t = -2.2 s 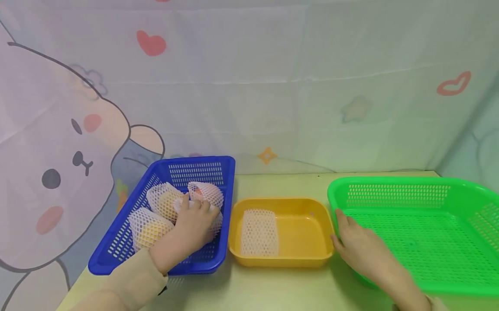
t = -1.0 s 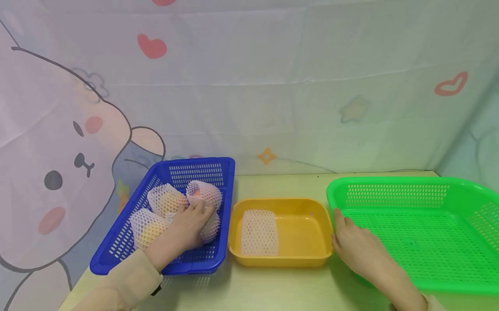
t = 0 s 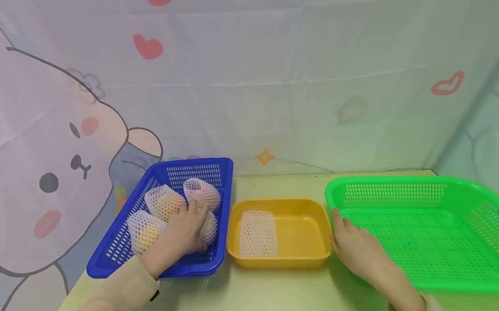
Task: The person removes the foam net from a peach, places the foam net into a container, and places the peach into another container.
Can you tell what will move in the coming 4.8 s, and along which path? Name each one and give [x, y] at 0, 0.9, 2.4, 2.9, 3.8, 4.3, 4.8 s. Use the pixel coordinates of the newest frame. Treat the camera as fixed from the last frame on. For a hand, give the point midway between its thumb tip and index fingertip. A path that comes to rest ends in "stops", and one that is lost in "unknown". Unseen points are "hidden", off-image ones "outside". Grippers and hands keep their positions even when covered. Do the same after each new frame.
yellow-red peach: [200, 226] [197, 221] [206, 211] [213, 210] [236, 215] [253, 217] [267, 222]
white foam net: [200, 226] [197, 221] [206, 211] [213, 210] [236, 215] [253, 217] [267, 222]
left hand: [208, 224] [203, 218] [211, 209] [216, 207] [240, 210] [255, 214] [268, 219]
right hand: [326, 218] [327, 218] [326, 219] [325, 219] [321, 219] [317, 220] [306, 221]

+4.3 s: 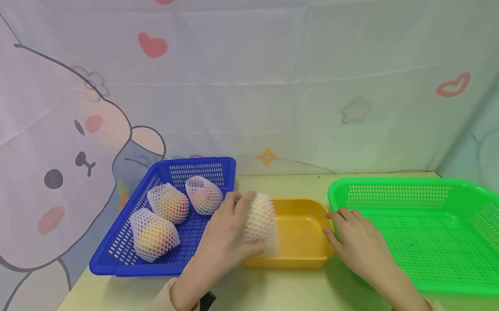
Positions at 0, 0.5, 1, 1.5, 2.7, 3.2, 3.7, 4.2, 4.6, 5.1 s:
yellow-red peach: [254, 217] [268, 221] [279, 227] [283, 229] [292, 235] [295, 238] [297, 238] [302, 237] [306, 236] [311, 234]
white foam net: [254, 217] [268, 221] [278, 227] [281, 229] [287, 236] [288, 239] [288, 239] [288, 238] [288, 235] [288, 233]
left hand: [257, 213] [270, 219] [276, 224] [280, 226] [286, 229] [288, 231] [289, 231] [287, 227] [282, 228] [276, 226]
right hand: [319, 220] [307, 222] [302, 226] [297, 227] [288, 236] [288, 239] [289, 239] [294, 235] [299, 234] [302, 231]

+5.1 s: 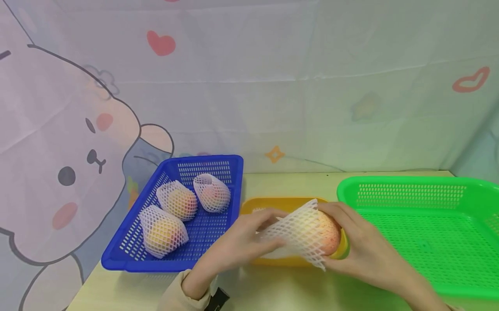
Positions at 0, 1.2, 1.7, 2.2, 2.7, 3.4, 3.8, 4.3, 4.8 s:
yellow-red peach: [320, 233] [325, 230] [330, 228] [335, 226] [347, 221] [369, 217] [376, 218] stops
white foam net: [296, 232] [288, 227] [285, 224] [286, 221] [288, 217] [290, 211] [291, 211] [290, 211] [292, 215]
left hand: [284, 225] [273, 218] [269, 218] [269, 217] [271, 219] [281, 215] [286, 215] [288, 215] [293, 219]
right hand: [310, 230] [312, 228] [316, 226] [322, 223] [333, 217] [353, 212] [360, 214] stops

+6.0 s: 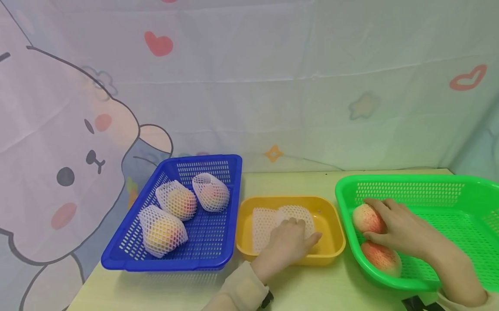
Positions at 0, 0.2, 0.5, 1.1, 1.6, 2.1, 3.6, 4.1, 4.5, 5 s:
yellow-red peach: [370, 219] [368, 222] [369, 227] [369, 226] [370, 226] [370, 227] [383, 231] stops
white foam net: [295, 222] [296, 223] [298, 224] [301, 226] [302, 227] stops
left hand: [305, 227] [306, 226] [308, 229] [312, 230] [313, 228] [311, 225] [296, 220] [285, 224] [276, 225] [261, 226]
right hand: [353, 215] [353, 217] [352, 221] [352, 220] [353, 221] [353, 221] [352, 224] [347, 221] [340, 219] [333, 221]

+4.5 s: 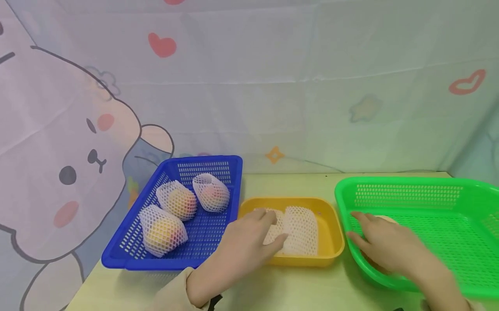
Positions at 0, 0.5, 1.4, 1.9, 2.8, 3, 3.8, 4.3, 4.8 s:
left hand: [276, 226] [261, 227] [247, 218] [237, 203] [227, 189] [228, 185] [225, 187] stops

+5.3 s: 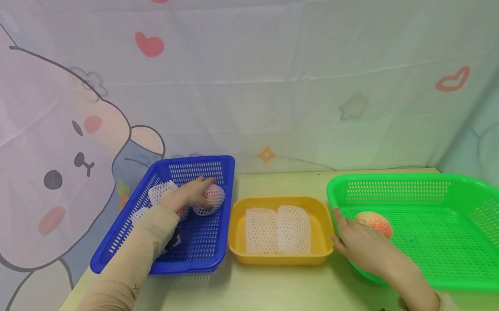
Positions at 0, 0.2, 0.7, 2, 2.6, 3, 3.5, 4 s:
pink peach in white foam net: [208, 196] [207, 196] [204, 193] [202, 195] [210, 193] [218, 191] [223, 191] [234, 194]
left hand: [216, 192] [215, 191] [213, 186] [213, 187] [220, 189] [225, 187] [230, 187] [236, 191]

